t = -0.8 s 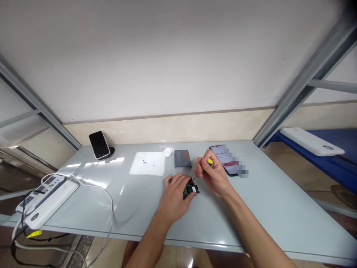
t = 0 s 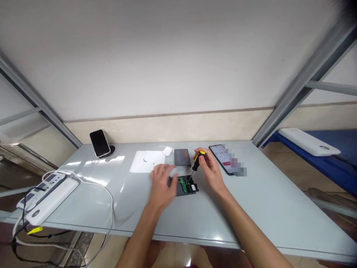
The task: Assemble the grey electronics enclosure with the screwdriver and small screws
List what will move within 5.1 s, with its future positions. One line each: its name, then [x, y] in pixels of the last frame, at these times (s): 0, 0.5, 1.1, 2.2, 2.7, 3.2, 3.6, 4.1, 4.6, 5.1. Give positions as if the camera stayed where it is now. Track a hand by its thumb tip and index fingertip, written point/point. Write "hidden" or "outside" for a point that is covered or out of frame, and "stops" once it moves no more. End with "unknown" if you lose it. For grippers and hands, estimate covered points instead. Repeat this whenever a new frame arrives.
black and yellow screwdriver: [196, 163] [196, 160] [194, 144] [194, 148] [194, 149] [190, 155] [186, 158] [184, 160] stops
small black screw: hidden hidden [174, 155] [173, 157] [175, 158] [176, 171] [175, 175] stops
left hand: [173, 173]/[174, 166] [152, 163]/[155, 166] [171, 156]/[174, 161] [170, 154]/[173, 160] [172, 156]/[176, 160] [175, 171]/[176, 176] [172, 174]/[175, 181] [173, 174]/[176, 182] [172, 175]/[176, 182] [171, 177]/[176, 183]
right hand: [199, 155]/[195, 152] [203, 150]/[202, 152] [203, 137]/[203, 138] [202, 146]/[203, 143] [201, 145]/[202, 141] [195, 148]/[194, 144] [188, 152]/[186, 147] [185, 155]/[182, 148] stops

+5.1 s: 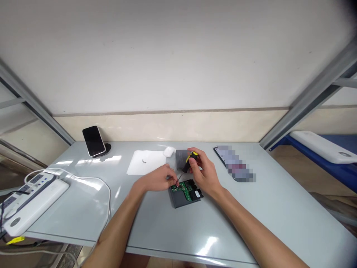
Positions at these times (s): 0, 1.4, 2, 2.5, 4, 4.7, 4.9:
black and yellow screwdriver: [188, 164] [192, 160] [185, 166] [190, 163] [190, 161] [197, 160] [189, 163]
left hand: [173, 182]/[178, 190] [175, 184]/[182, 182] [174, 184]/[181, 186] [175, 184]/[181, 184] [174, 184]/[183, 185] [175, 184]/[183, 180] [173, 165]/[177, 167]
right hand: [189, 158]/[186, 151] [194, 155]/[187, 159] [185, 161]/[181, 163] [183, 161]/[185, 163] [196, 151]/[183, 156] [190, 155]/[191, 161] [191, 154]/[183, 158]

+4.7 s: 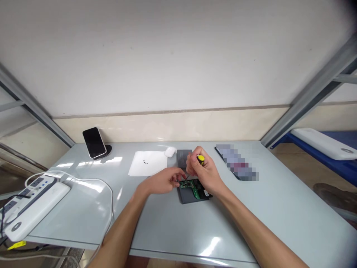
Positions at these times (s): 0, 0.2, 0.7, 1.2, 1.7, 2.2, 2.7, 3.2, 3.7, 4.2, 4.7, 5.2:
black and yellow screwdriver: [199, 160] [191, 163] [215, 153] [223, 150] [213, 163] [221, 163] [216, 165] [207, 167] [204, 167] [201, 167] [207, 164] [211, 160]
enclosure base with green circuit board: [193, 191] [194, 191] [194, 191] [194, 191] [194, 191] [191, 183] [185, 171] hidden hidden hidden hidden hidden
grey vented enclosure cover: [182, 159] [182, 159] [186, 162] [182, 152] [198, 164] [205, 166] [205, 169] [196, 170] [193, 169] [189, 169] [190, 169] [192, 163]
left hand: [177, 185]/[186, 180] [174, 165]/[179, 167] [176, 168]/[183, 168] [171, 156]/[172, 157] [185, 169]/[177, 149] [183, 185]/[189, 170] [187, 177]/[185, 167] [185, 183]/[187, 157] [160, 158]/[164, 154] [142, 160]/[144, 162] [142, 158]/[141, 162] [145, 159]/[143, 163]
right hand: [192, 155]/[193, 161] [194, 153]/[185, 158] [220, 136]/[214, 144] [214, 143]/[210, 146] [200, 170]/[195, 162] [210, 173]/[206, 165] [213, 178]/[208, 166] [203, 178]/[198, 166] [197, 175]/[192, 164] [195, 178]/[189, 159] [197, 171]/[194, 162] [199, 156]/[203, 166]

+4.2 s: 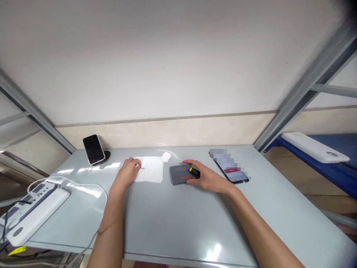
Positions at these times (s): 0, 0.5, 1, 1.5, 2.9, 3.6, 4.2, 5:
black and yellow screwdriver: [194, 172] [200, 169] [203, 165] [204, 164] [211, 160] [192, 164] [201, 161] [205, 151]
grey vented enclosure cover: [181, 174] [181, 174] [184, 168] [186, 169] [187, 171] [186, 168] [187, 169] [189, 167]
left hand: [139, 166]/[141, 167] [139, 163]/[138, 168] [141, 164]/[139, 168] [142, 168]/[145, 166] [172, 156]/[175, 163] [172, 154]/[178, 159] [176, 153]/[179, 161] [177, 155]/[179, 163]
right hand: [188, 182]/[183, 165] [190, 175]/[188, 167] [192, 161]/[196, 171] [194, 159]/[203, 170] [214, 145]/[212, 148] [195, 152]/[192, 158] [203, 148]/[199, 153] [216, 144]/[213, 147]

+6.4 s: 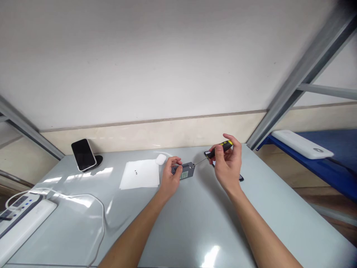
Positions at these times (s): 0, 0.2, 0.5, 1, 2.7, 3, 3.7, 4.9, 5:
black and yellow screwdriver: [213, 153] [212, 151] [195, 148] [196, 148] [143, 182] [168, 163] [205, 151] [200, 148] [200, 148]
small black screw: hidden hidden hidden hidden [134, 172] [144, 157] [179, 158] [179, 162] [177, 164]
right hand: [217, 144]/[222, 135] [213, 146]/[218, 134] [189, 145]/[191, 143] [194, 139]/[198, 138] [140, 181]/[139, 178] [164, 164]/[163, 163] [208, 145]/[206, 150] [204, 141]/[210, 134] [205, 141]/[209, 134]

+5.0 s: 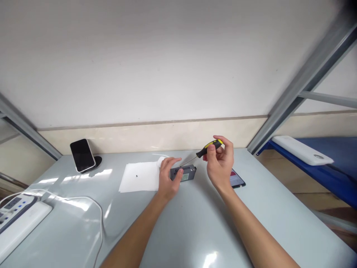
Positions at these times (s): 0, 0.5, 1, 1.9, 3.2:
black and yellow screwdriver: [204, 151] [197, 154] [192, 156] [181, 152] [195, 155]
left hand: [182, 168]/[181, 161] [184, 169]/[180, 159] [182, 169]/[180, 159] [186, 169]/[181, 167] [183, 168]/[178, 170]
right hand: [209, 144]/[213, 138] [201, 149]/[202, 141] [193, 153]/[195, 143] [177, 145]/[181, 143] [201, 146]/[199, 152]

